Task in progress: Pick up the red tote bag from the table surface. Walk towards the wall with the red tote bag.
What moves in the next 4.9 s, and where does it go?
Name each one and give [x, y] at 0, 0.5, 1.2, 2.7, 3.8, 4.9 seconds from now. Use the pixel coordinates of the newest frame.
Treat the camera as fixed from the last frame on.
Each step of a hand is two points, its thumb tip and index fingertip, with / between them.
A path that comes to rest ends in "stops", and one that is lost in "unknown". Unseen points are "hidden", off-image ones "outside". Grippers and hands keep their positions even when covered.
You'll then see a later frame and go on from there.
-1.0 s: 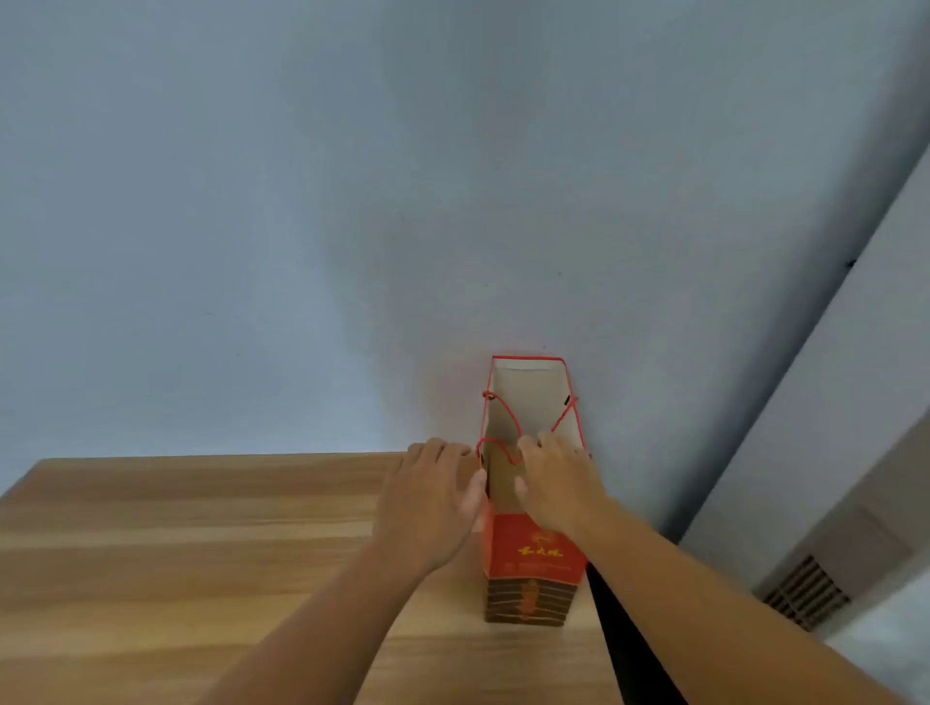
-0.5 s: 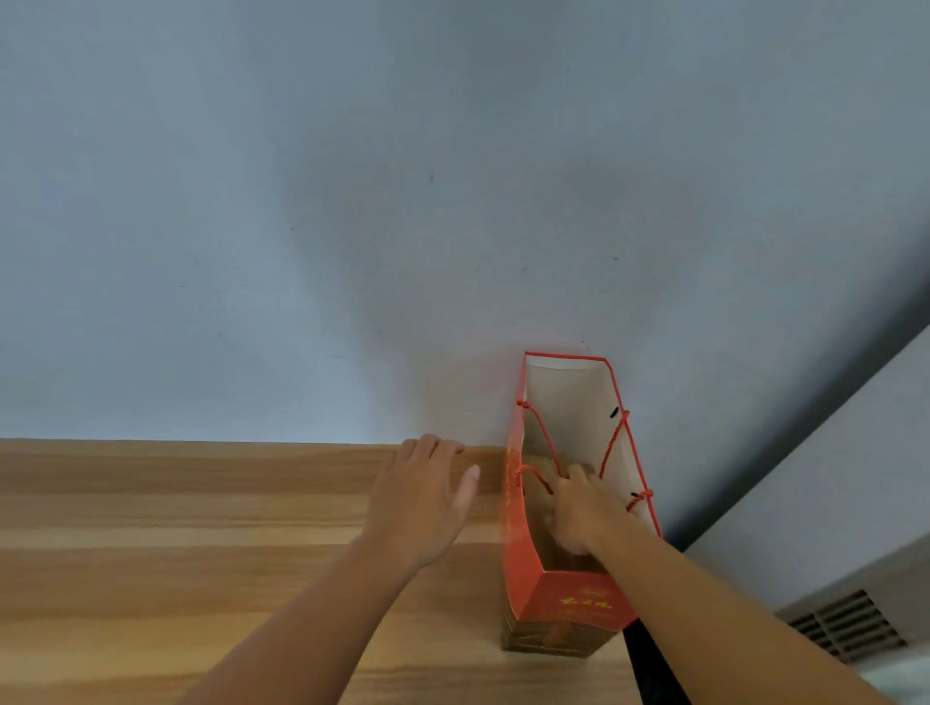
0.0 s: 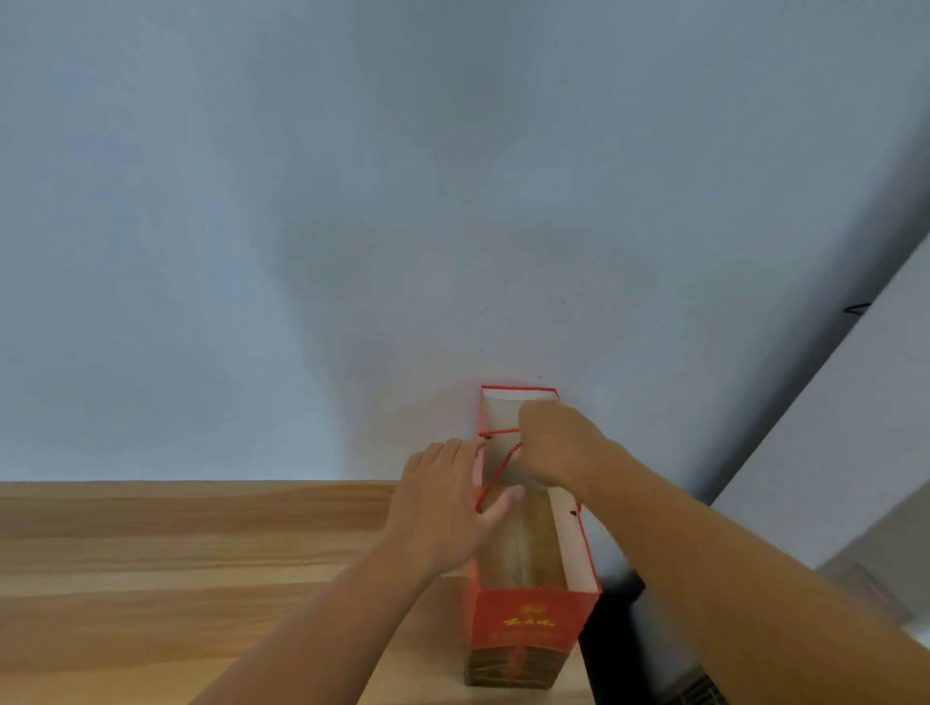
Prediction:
red paper tote bag with rope handles: [526, 560] [517, 603] outside hidden hidden hidden
left hand: [521, 482]/[488, 440] [555, 468]/[534, 451] [530, 535]/[539, 504] unknown
right hand: [523, 450]/[525, 444] [543, 449]/[544, 457] [583, 493]/[566, 484] unknown

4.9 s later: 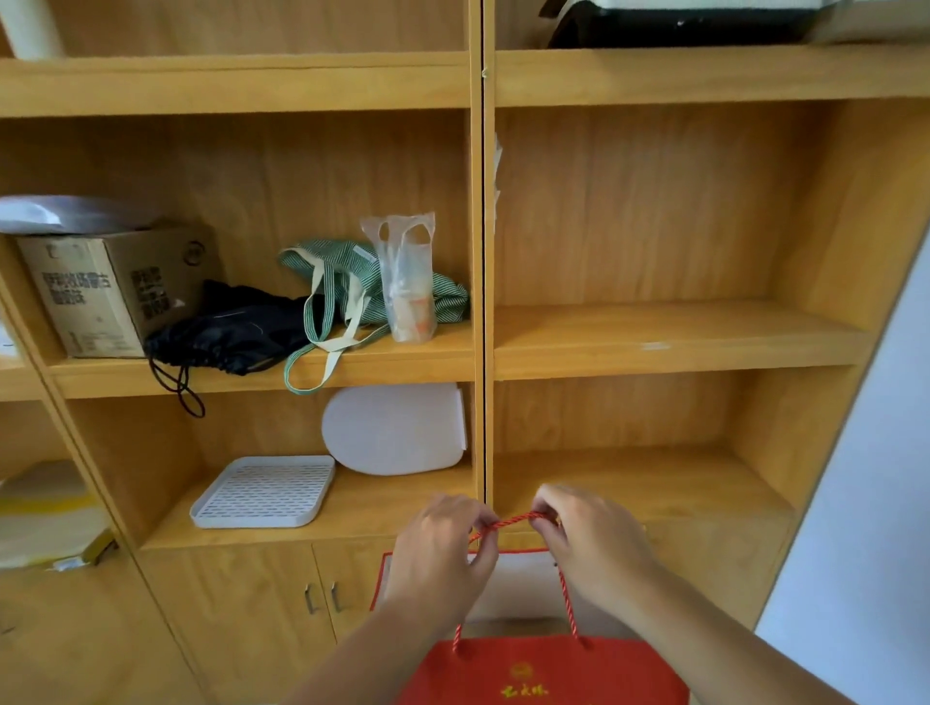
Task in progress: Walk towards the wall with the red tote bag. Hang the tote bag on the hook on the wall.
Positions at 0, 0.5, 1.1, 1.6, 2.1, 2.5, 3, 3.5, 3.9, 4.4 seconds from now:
red paper tote bag with rope handles: [526, 672] [479, 551] [692, 553] [851, 614] [910, 593] outside outside outside outside outside
left hand: [495, 532]/[501, 526] [487, 491]/[491, 486] [681, 475]/[675, 481] [875, 519]/[879, 528] outside outside outside outside outside outside
right hand: [529, 513]/[532, 519] [516, 476]/[520, 480] [723, 485]/[725, 487] outside outside outside outside outside outside outside

